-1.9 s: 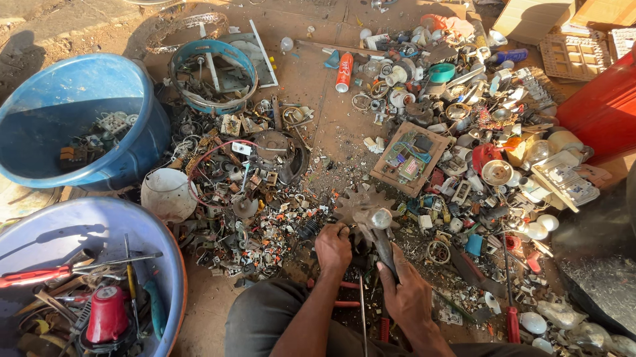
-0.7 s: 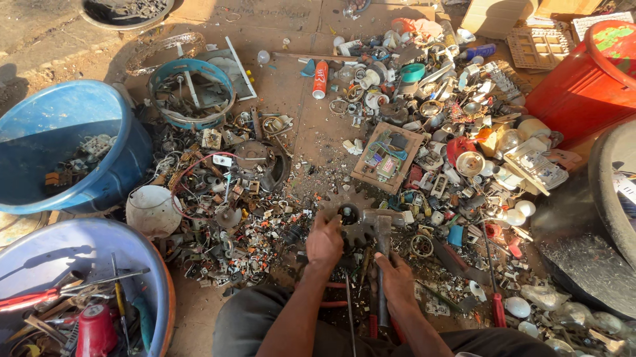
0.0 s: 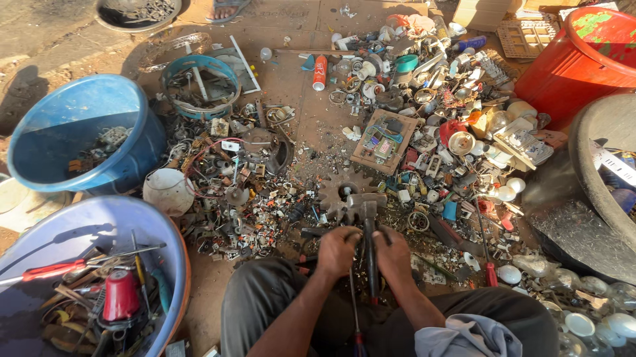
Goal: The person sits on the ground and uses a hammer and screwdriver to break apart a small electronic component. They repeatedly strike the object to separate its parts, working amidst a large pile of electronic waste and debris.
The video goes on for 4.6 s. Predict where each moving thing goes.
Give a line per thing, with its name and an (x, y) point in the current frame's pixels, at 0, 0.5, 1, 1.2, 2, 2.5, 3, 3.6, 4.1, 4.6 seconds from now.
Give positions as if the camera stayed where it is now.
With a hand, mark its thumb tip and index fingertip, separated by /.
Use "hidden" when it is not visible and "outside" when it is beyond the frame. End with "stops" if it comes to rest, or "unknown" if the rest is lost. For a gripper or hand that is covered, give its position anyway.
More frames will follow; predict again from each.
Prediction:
steel hammer: (370, 228) (370, 228) (370, 228) (370, 228) (370, 228) (370, 228) (370, 227) (369, 220) (364, 207) (365, 210)
small dark electrical component: (356, 238) (377, 266) (402, 299) (413, 314) (455, 280) (395, 248) (350, 229) (341, 213) stops
left hand: (357, 235)/(359, 231) (306, 214)/(301, 205) (346, 236)/(346, 222) (348, 250)/(346, 245) (323, 238)/(322, 233) (346, 244)/(349, 241) (343, 221)/(341, 220) (331, 212)/(327, 206) stops
right hand: (377, 237)/(374, 235) (558, 342)/(556, 326) (496, 335)/(501, 308) (425, 322)/(421, 305) (447, 291)/(447, 286) (390, 258)/(390, 247) (373, 235)/(386, 219) (369, 224)/(369, 225) (361, 225)/(373, 208) (362, 226)/(371, 208)

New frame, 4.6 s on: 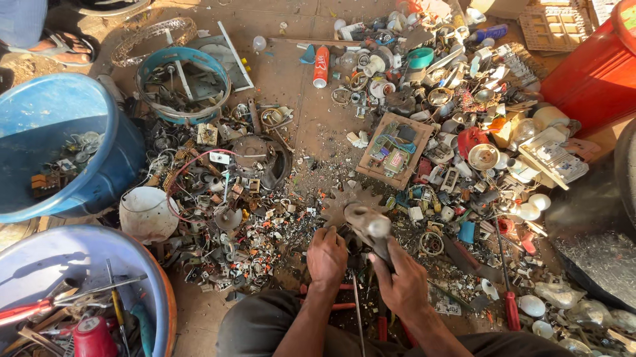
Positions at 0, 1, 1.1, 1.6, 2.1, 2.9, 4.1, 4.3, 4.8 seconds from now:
steel hammer: (377, 238) (387, 233) (374, 234) (361, 231) (363, 228) (381, 237) (376, 242) (372, 244) (374, 250)
small dark electrical component: (344, 234) (345, 231) (345, 232) (343, 231) (347, 231) (346, 230) (351, 226) (350, 236) (382, 297)
left hand: (337, 233)/(333, 225) (337, 230)/(334, 223) (336, 231)/(333, 223) (335, 232)/(332, 224) (338, 231)/(334, 222) (336, 232)/(333, 224) (341, 224)/(344, 220) (349, 234)/(353, 230) (376, 289)/(388, 287)
right hand: (373, 257)/(384, 235) (379, 254)/(389, 235) (372, 252)/(380, 233) (368, 251)/(379, 229) (367, 248)/(376, 226) (369, 254)/(378, 236) (371, 251)/(373, 251) (371, 257)/(384, 237) (387, 311)/(385, 283)

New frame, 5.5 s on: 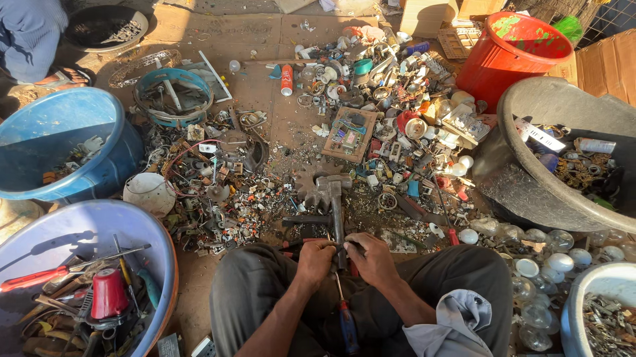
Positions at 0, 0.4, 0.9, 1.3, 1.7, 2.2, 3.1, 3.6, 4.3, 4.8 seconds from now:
steel hammer: (337, 208) (337, 208) (337, 208) (337, 208) (337, 208) (337, 208) (320, 191) (324, 190) (331, 182) (329, 184)
small dark electrical component: (341, 249) (346, 249) (334, 234) (349, 234) (333, 217) (314, 196) (305, 199) (307, 200) (308, 198) (302, 199)
left hand: (333, 246)/(341, 246) (336, 243)/(345, 243) (336, 237)/(340, 233) (353, 232)/(354, 227) (379, 226)/(382, 221) (316, 200)/(313, 195) (301, 202)/(300, 200) (303, 203)/(302, 203) (301, 195)/(297, 195) (297, 199)/(297, 203)
right hand: (349, 245)/(349, 238) (364, 243)/(355, 236) (417, 235)/(412, 228) (561, 268)/(560, 268) (553, 290)/(565, 278) (343, 224)/(349, 218) (328, 209)/(333, 195) (327, 207)/(334, 189) (330, 201)/(334, 188) (325, 202)/(333, 183)

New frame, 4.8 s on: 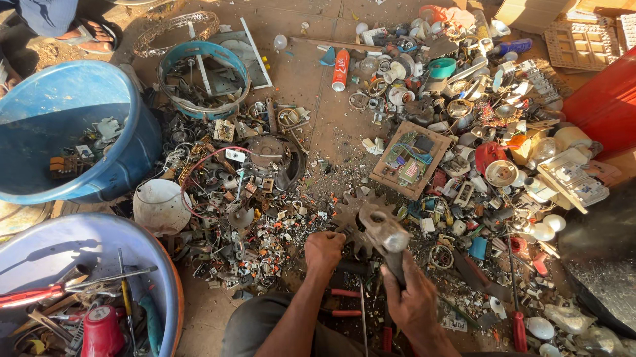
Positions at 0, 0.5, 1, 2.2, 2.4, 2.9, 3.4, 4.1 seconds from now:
steel hammer: (388, 242) (399, 253) (429, 267) (387, 271) stops
small dark electrical component: (347, 239) (347, 241) (350, 243) (369, 315) (377, 323) (370, 343) outside outside
left hand: (341, 240)/(340, 242) (343, 239)/(341, 243) (344, 241)/(341, 243) (368, 302)/(368, 309) (371, 315)/(368, 320) (360, 326)/(361, 331) (385, 355)/(390, 354) (383, 353)/outside
right hand: (381, 271)/(394, 246) (380, 272)/(390, 248) (390, 274)/(393, 256) (386, 303)/(376, 300) (390, 310)/(378, 309) (390, 349)/(385, 334) outside/(401, 348) outside

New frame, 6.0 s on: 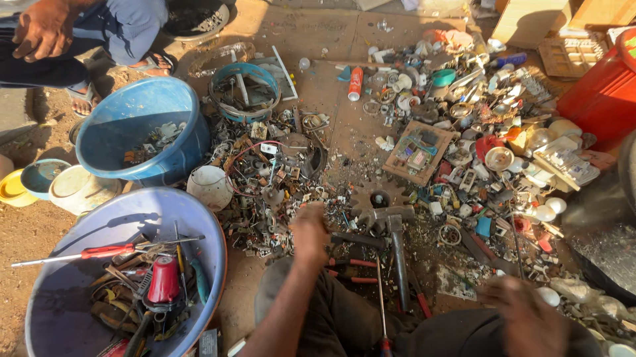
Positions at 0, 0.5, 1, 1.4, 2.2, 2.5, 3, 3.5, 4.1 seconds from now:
steel hammer: (396, 238) (396, 238) (396, 238) (396, 238) (398, 233) (402, 233) (405, 209) (434, 221) (431, 214)
left hand: (322, 210)/(330, 211) (323, 219)/(327, 218) (355, 222)/(357, 219) (359, 221)/(356, 219) (357, 213)/(362, 216) (357, 210)/(360, 212) (362, 213)/(364, 219) (365, 211)/(366, 218) (362, 212)/(359, 210)
right hand: (509, 285)/(495, 282) (523, 318)/(518, 345) outside (453, 242)/(453, 237) (406, 232)/(411, 229) (401, 234)/(397, 244) (402, 220)/(404, 219) (404, 211)/(404, 211) (406, 226)/(409, 228)

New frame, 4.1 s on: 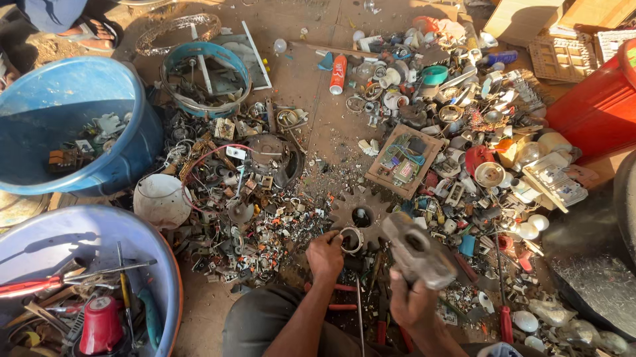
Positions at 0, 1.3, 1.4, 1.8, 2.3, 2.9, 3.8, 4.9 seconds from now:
steel hammer: (416, 255) (437, 283) (369, 253) (385, 237) (383, 241) (381, 242) (393, 237) (388, 243)
left hand: (339, 239)/(335, 235) (340, 242)/(336, 237) (340, 241)/(337, 236) (348, 240)/(343, 238) (344, 243)/(338, 235) (350, 246)/(341, 241) (347, 245)/(334, 241) (340, 240)/(335, 231)
right hand: (389, 270)/(391, 270) (397, 276)/(395, 270) (378, 271)/(385, 272) (384, 264)/(387, 268) (379, 268)/(384, 270) (378, 259)/(383, 270) (386, 271)/(386, 270) (385, 256)/(387, 269)

